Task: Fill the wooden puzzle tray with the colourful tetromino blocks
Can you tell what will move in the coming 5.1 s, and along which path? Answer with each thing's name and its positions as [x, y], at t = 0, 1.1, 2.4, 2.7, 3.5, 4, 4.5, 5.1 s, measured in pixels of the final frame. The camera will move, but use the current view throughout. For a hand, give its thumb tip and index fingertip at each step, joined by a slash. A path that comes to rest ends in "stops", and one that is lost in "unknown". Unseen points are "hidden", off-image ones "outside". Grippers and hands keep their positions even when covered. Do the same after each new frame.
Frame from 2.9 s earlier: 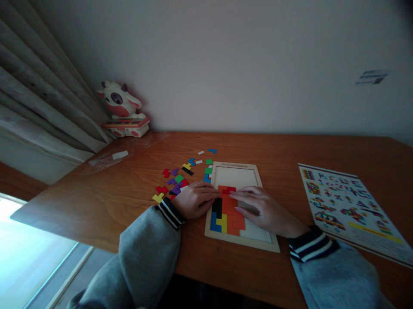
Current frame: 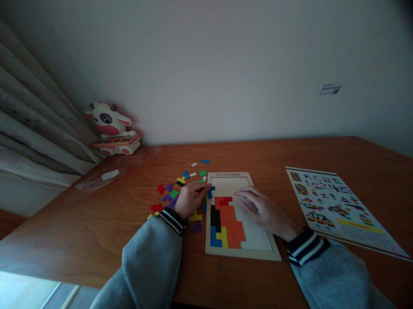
blue L-shaped block: [210, 191] [215, 197] [222, 195] stops
left hand: [209, 189]/[213, 187] [213, 199]/[219, 198] [190, 183]/[193, 178] [205, 208]/[210, 192] [206, 210]/[212, 200] stops
right hand: [241, 202]/[234, 197] [238, 209]/[232, 201] [247, 198]/[238, 192] [251, 194]/[245, 189] [249, 196]/[243, 192] [248, 201]/[236, 197] [250, 203]/[236, 202] [253, 198]/[238, 192]

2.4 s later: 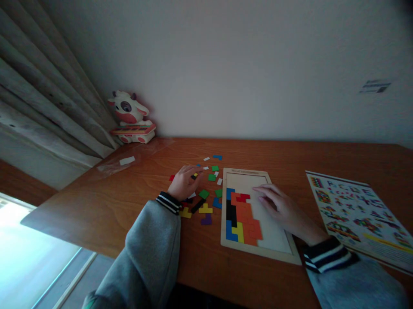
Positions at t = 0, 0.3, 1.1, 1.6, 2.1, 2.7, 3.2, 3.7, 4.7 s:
blue L-shaped block: [217, 203] [217, 203] [217, 203] [217, 203] [217, 203] [217, 203] [217, 203] [215, 195] hidden
left hand: [203, 175]/[206, 171] [216, 201]/[223, 186] [217, 204]/[224, 195] [217, 202]/[223, 195] [218, 202]/[224, 196] [219, 203]/[225, 196] [219, 202]/[224, 196] [212, 189]/[220, 185] [213, 189]/[219, 186]
right hand: [261, 197]/[251, 190] [266, 194]/[259, 188] [263, 196]/[257, 190] [262, 200]/[249, 195] [263, 203]/[248, 199] [268, 199]/[252, 190] [269, 195]/[258, 187] [268, 194]/[257, 186] [266, 194]/[257, 188]

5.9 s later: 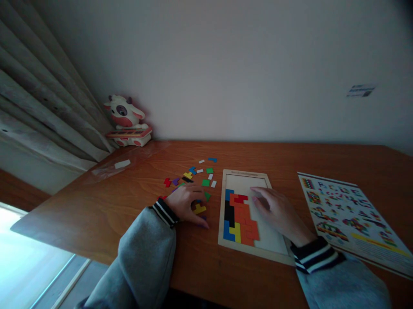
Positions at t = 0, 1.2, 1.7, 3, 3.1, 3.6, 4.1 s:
yellow T-shaped block: [199, 209] [207, 202] [214, 207] [251, 202] stops
left hand: [207, 229]/[205, 206] [203, 207]/[211, 203] [213, 215]/[217, 211] [237, 216]/[240, 206] [237, 216]/[240, 207] [236, 215]/[239, 206] [200, 203]/[203, 194]

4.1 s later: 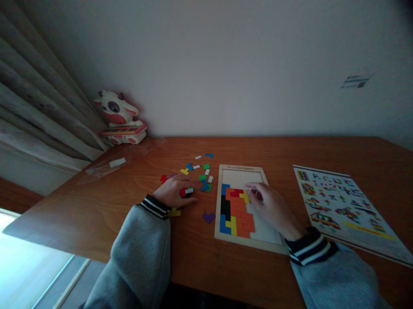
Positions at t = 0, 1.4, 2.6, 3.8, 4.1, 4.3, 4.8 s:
yellow T-shaped block: [174, 212] [210, 221] [264, 232] [257, 237] stops
left hand: [196, 199]/[199, 190] [205, 223]/[216, 219] [243, 224]/[246, 220] [221, 235]/[224, 220] [209, 224]/[211, 212] [207, 212]/[209, 201] [206, 193]/[213, 189]
right hand: [249, 191]/[245, 188] [260, 222]/[252, 213] [271, 229]/[274, 238] [261, 251]/[259, 229] [262, 250]/[261, 230] stops

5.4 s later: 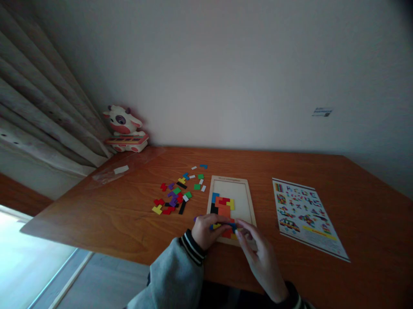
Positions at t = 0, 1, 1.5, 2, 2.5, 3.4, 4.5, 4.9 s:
blue L-shaped block: [231, 226] [234, 217] [234, 218] [235, 220] stops
left hand: [231, 229]/[231, 222] [218, 225]/[222, 219] [231, 223]/[233, 209] [228, 220]/[230, 211] [208, 201]/[211, 196] [179, 207]/[177, 198] [177, 209]/[178, 204] [189, 204]/[193, 202]
right hand: [240, 236]/[237, 224] [237, 219]/[235, 214] [238, 221]/[235, 216] [234, 216]/[234, 205] [244, 201]/[243, 197] [251, 198]/[249, 196] [250, 199]/[248, 196] [253, 199]/[251, 195]

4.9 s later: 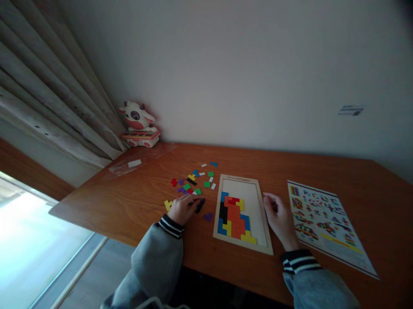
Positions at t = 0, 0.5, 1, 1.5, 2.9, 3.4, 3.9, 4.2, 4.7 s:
purple tetromino block: [193, 203] [238, 209] [247, 208] [245, 209] stops
left hand: [198, 200]/[202, 198] [237, 210]/[236, 209] [226, 207]/[233, 204] [226, 207]/[233, 206] [226, 208]/[233, 207] [201, 195]/[202, 188] [199, 196]/[200, 190] [199, 196]/[200, 190] [199, 195]/[202, 194]
right hand: [265, 199]/[263, 195] [242, 213]/[241, 210] [247, 209]/[244, 205] [245, 211]/[244, 208] [245, 211]/[242, 204] [246, 210]/[244, 205] [246, 210]/[244, 204] [254, 207]/[250, 201] [253, 207]/[251, 202]

